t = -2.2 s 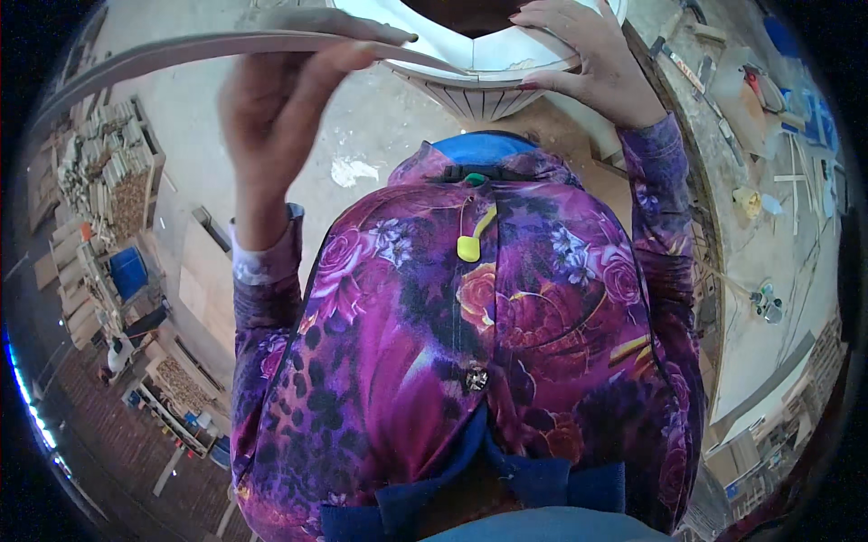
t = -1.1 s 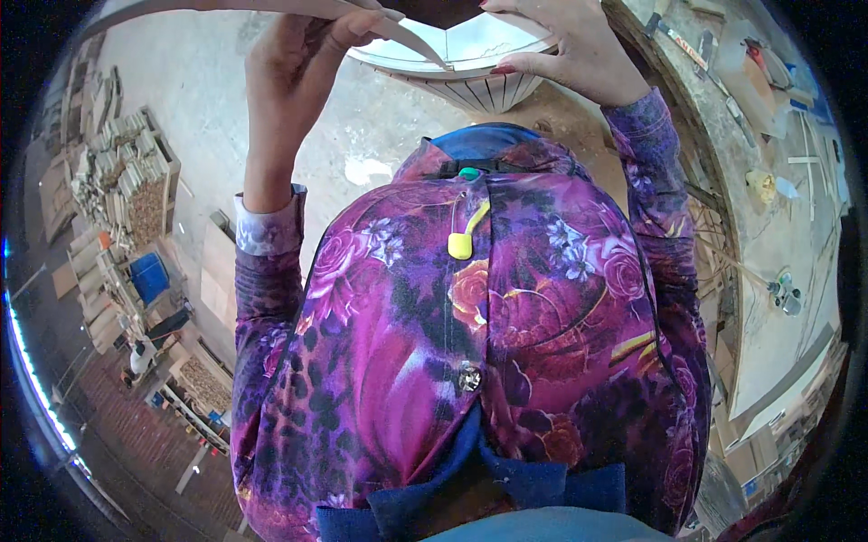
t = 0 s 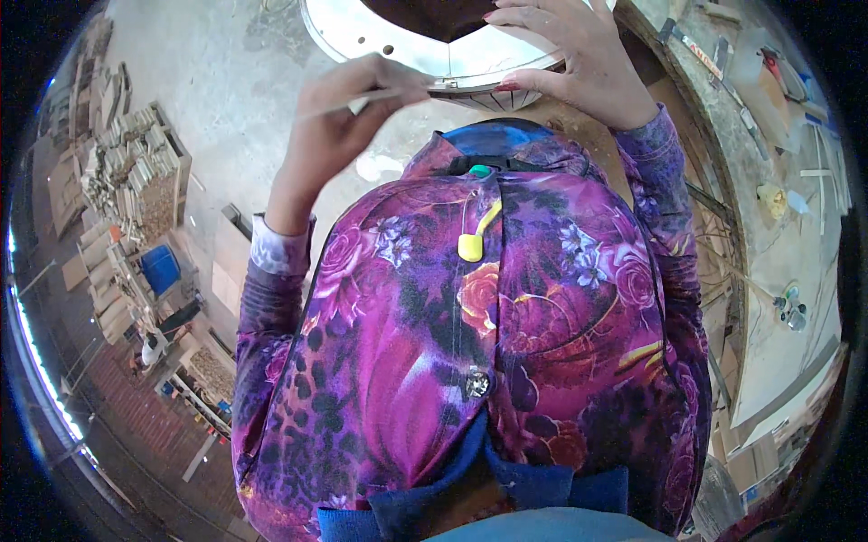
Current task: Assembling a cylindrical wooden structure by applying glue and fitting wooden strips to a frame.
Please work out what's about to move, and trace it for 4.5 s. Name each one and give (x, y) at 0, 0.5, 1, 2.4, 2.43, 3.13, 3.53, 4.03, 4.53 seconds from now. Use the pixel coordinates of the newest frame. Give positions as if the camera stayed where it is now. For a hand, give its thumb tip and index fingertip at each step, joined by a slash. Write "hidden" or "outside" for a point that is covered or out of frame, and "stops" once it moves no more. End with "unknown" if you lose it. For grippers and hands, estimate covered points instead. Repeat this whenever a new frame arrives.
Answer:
long thin wooden strips: (305, 114) (250, 96) (216, 131) (311, 30) (300, 50) (212, 157) (248, 123) (231, 97) (220, 81)
left hand: (413, 100)/(415, 88) (401, 86)/(399, 78) (422, 88)/(417, 81) (225, 120)/(279, 86) (233, 119)/(284, 87) (279, 99)/(282, 86) (345, 109)/(344, 95) (355, 97)/(356, 83) (362, 89)/(360, 78)
right hand: (514, 83)/(501, 22) (504, 86)/(494, 23) (500, 90)/(486, 28) outside outside outside (475, 58)/(451, 30) (464, 87)/(440, 58) (453, 87)/(434, 74)

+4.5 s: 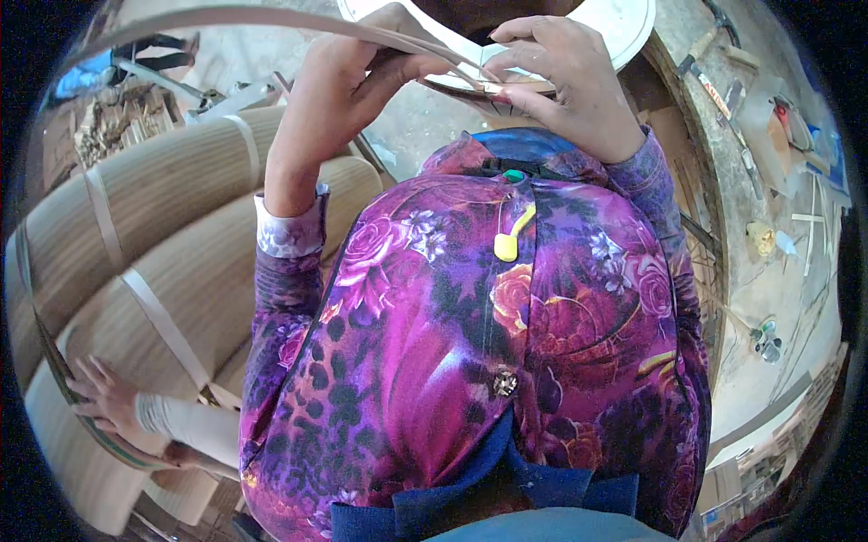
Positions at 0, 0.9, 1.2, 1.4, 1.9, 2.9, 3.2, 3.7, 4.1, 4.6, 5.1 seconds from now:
long thin wooden strips: (271, 18) (330, 4) (259, 51) (282, 150) (397, 221) (275, 28) (279, 25) (292, 5) (294, 7) outside outside
left hand: (422, 61)/(420, 50) (456, 72)/(450, 62) (447, 80)/(444, 71) (434, 109)/(441, 91) (440, 170)/(443, 149) (362, 39)/(360, 20) (367, 34)/(367, 17) (399, 16)/(400, 2) (400, 17)/(398, 3) (422, 19)/(419, 3) (456, 13)/outside
right hand: (511, 82)/(496, 64) (518, 92)/(519, 63) (495, 103)/(497, 70) (490, 97)/(482, 75) (485, 97)/(477, 84) (497, 65)/(490, 37) (503, 66)/(504, 35) (542, 28)/(536, 8) (551, 40)/(539, 20) (593, 144)/(581, 129) (592, 117)/(565, 64)

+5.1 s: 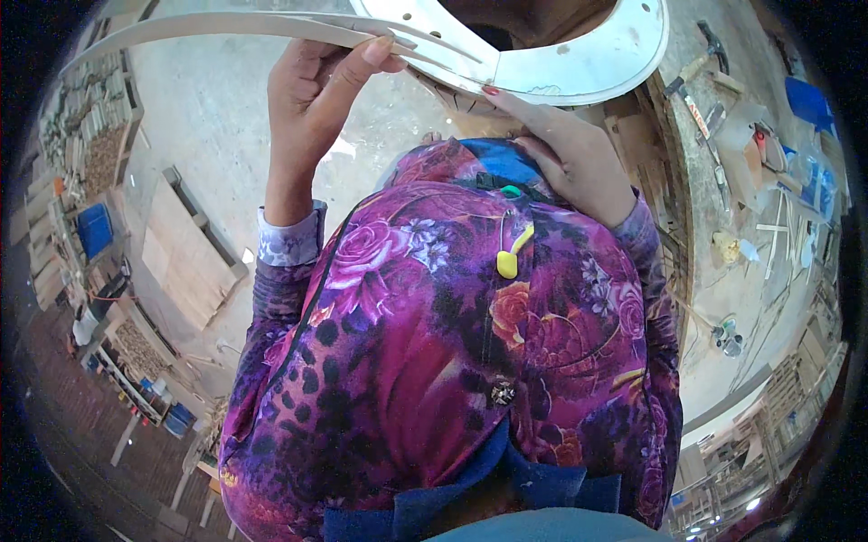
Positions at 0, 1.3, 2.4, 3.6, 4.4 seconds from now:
long thin wooden strips: (271, 23) outside outside (792, 101) hidden
left hand: (376, 50)/(373, 27) (567, 10)/(565, 6) (675, 48)/(662, 31) (702, 48)/(698, 33) (708, 65)/(701, 49)
right hand: (516, 143)/(489, 93) (650, 72)/(591, 82) (659, 107)/(647, 115) (747, 169)/(730, 146) (832, 291)/(834, 279)

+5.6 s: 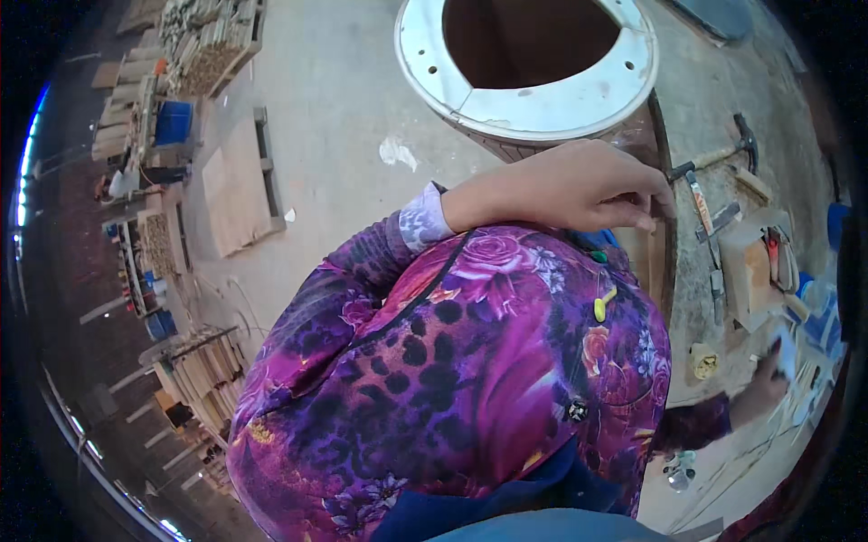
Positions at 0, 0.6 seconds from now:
small white glue bottle: (785, 355) (437, 84)
left hand: (648, 238)/(668, 212) (399, 103)/(410, 67)
right hand: (776, 346)/(775, 342) (552, 91)/(547, 77)

